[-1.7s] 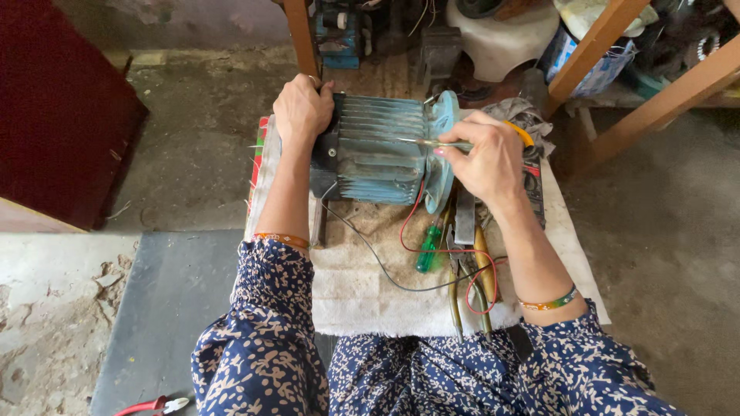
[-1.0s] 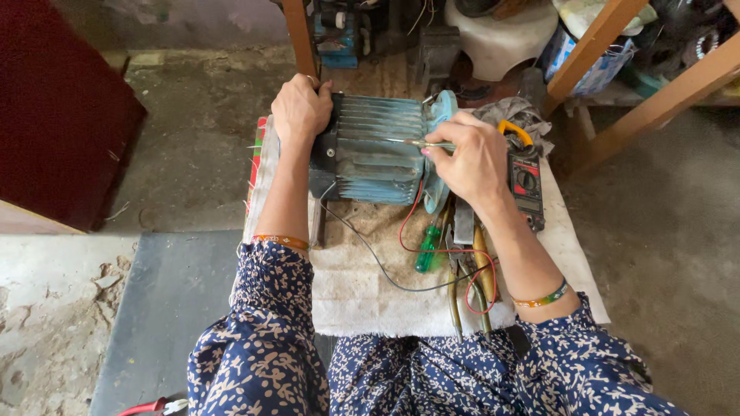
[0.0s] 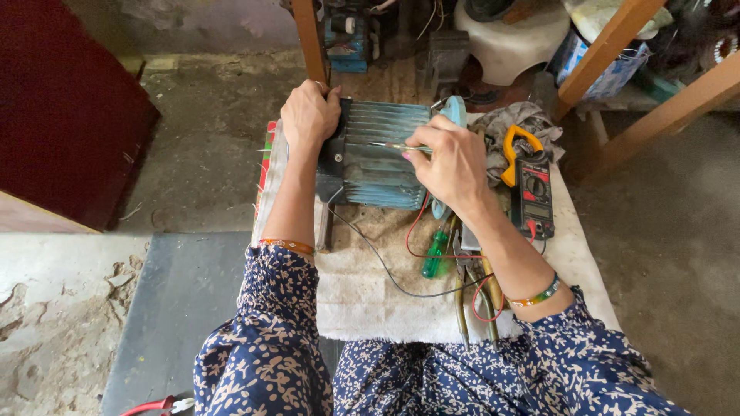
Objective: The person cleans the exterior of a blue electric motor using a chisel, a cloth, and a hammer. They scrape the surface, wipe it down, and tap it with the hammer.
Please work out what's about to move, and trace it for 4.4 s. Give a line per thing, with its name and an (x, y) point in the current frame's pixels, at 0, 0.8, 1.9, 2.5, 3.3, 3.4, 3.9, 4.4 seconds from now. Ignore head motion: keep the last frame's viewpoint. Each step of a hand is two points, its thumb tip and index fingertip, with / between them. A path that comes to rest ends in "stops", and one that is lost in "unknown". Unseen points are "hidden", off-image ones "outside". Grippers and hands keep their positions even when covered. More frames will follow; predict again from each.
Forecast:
small chisel with olive handle: (410, 148) (414, 146) hidden (526, 223) stops
clamp meter with yellow jaws: (533, 186) (533, 186) (533, 186) (526, 190) (529, 236) stops
wide-blade scraper with wooden handle: (471, 235) (471, 235) (471, 235) (471, 235) (471, 235) (504, 187) (474, 209) (455, 225)
right hand: (411, 151)/(413, 143) (415, 154)/(419, 151) (507, 200)/(510, 198) (500, 175)/(537, 148) (472, 198)/(490, 190) (464, 200)/(480, 194) (462, 194)/(467, 191) (514, 148)/(530, 142)

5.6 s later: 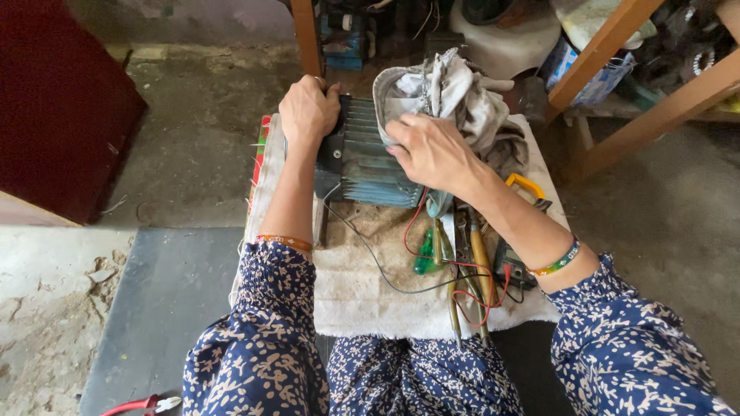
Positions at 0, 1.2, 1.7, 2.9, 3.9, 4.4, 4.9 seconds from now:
dirty grey-white rag: (449, 106) (435, 106) (437, 100) (429, 106) (426, 116) stops
left hand: (338, 85)/(326, 93) (377, 143)/(370, 126) (370, 131)/(345, 128) (347, 125)/(333, 121) (333, 59)/(317, 93) (336, 60)/(318, 93) (326, 61)/(317, 94)
right hand: (400, 151)/(401, 139) (417, 147)/(412, 144) (404, 137)/(399, 129) (386, 147)/(384, 139) (393, 145)/(380, 145) (398, 146)/(393, 148) (367, 150)/(365, 152)

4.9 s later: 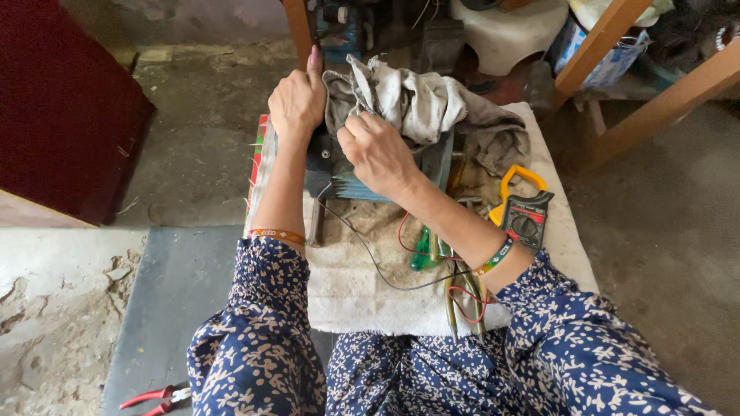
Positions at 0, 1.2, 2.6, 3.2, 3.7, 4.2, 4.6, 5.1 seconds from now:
dirty grey-white rag: (410, 106) (412, 102) (426, 71) (414, 88) (412, 86) (409, 85) (407, 83) (401, 85)
left hand: (313, 55)/(308, 89) (316, 54)/(310, 90) (318, 56)/(309, 88) (319, 57)/(308, 89) (323, 57)/(307, 90) (325, 59)/(307, 90) (322, 57)/(306, 88) (352, 78)/(308, 95)
right hand: (356, 144)/(353, 146) (338, 135)/(336, 134) (416, 80)/(410, 78) (393, 135)/(388, 106) (396, 124)/(386, 118) (380, 130)/(387, 124) (354, 126)/(358, 123) (356, 125)/(349, 125)

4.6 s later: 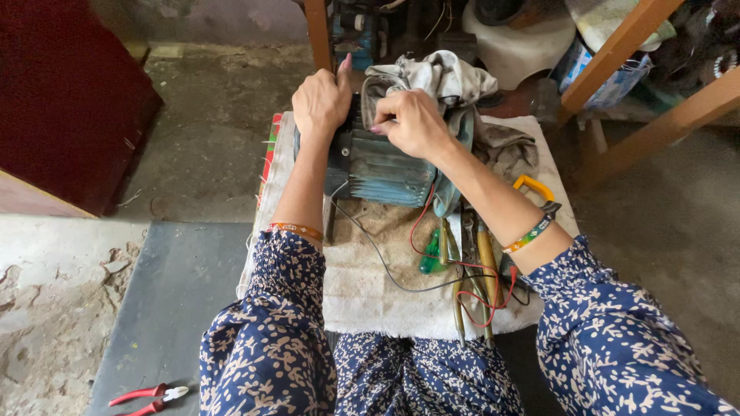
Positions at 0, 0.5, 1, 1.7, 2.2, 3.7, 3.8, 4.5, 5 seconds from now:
left hand: (348, 58)/(328, 88) (376, 80)/(330, 95) (374, 77)/(331, 93) (376, 77)/(334, 99) (372, 66)/(331, 97) (364, 69)/(333, 92) (366, 69)/(336, 92) (373, 70)/(332, 95) (352, 57)/(332, 90)
right hand: (375, 126)/(379, 124) (377, 126)/(371, 126) (377, 130)/(373, 125) (426, 132)/(404, 131) (396, 127)/(390, 128) (407, 126)/(402, 130) (413, 125)/(408, 131) (439, 80)/(436, 76) (417, 109)/(411, 108)

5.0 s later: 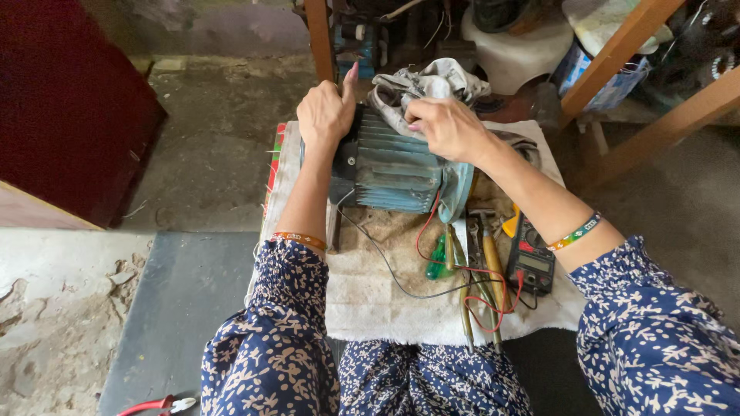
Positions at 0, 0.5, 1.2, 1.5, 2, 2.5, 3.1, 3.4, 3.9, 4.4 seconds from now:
left hand: (354, 69)/(334, 101) (360, 74)/(335, 100) (375, 92)/(337, 99) (369, 83)/(336, 100) (366, 86)/(336, 103) (369, 79)/(334, 103) (365, 75)/(334, 101) stops
right hand: (418, 119)/(412, 118) (411, 129)/(404, 122) (374, 132)/(369, 128) (384, 129)/(367, 127) (408, 129)/(383, 131) (423, 134)/(397, 133) (456, 135)/(430, 136) (463, 107)/(446, 105) (427, 121)/(410, 120) (456, 174)/(444, 174)

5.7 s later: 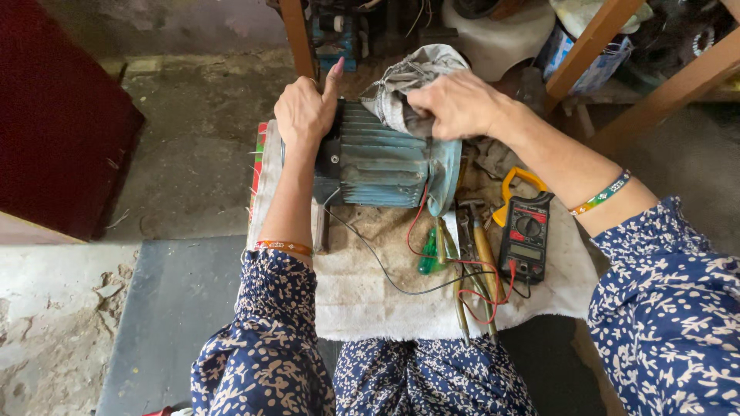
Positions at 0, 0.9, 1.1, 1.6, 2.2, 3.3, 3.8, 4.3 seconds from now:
dirty grey-white rag: (414, 87) (442, 90) (435, 89) (438, 91) (444, 86) (458, 96) (464, 89) (470, 100)
right hand: (444, 121)/(433, 104) (443, 142)/(443, 104) (437, 131)/(437, 106) (440, 125)/(431, 112) (446, 130)/(435, 116) (439, 158)/(440, 146) (430, 128)/(428, 119) (433, 138)/(436, 126)

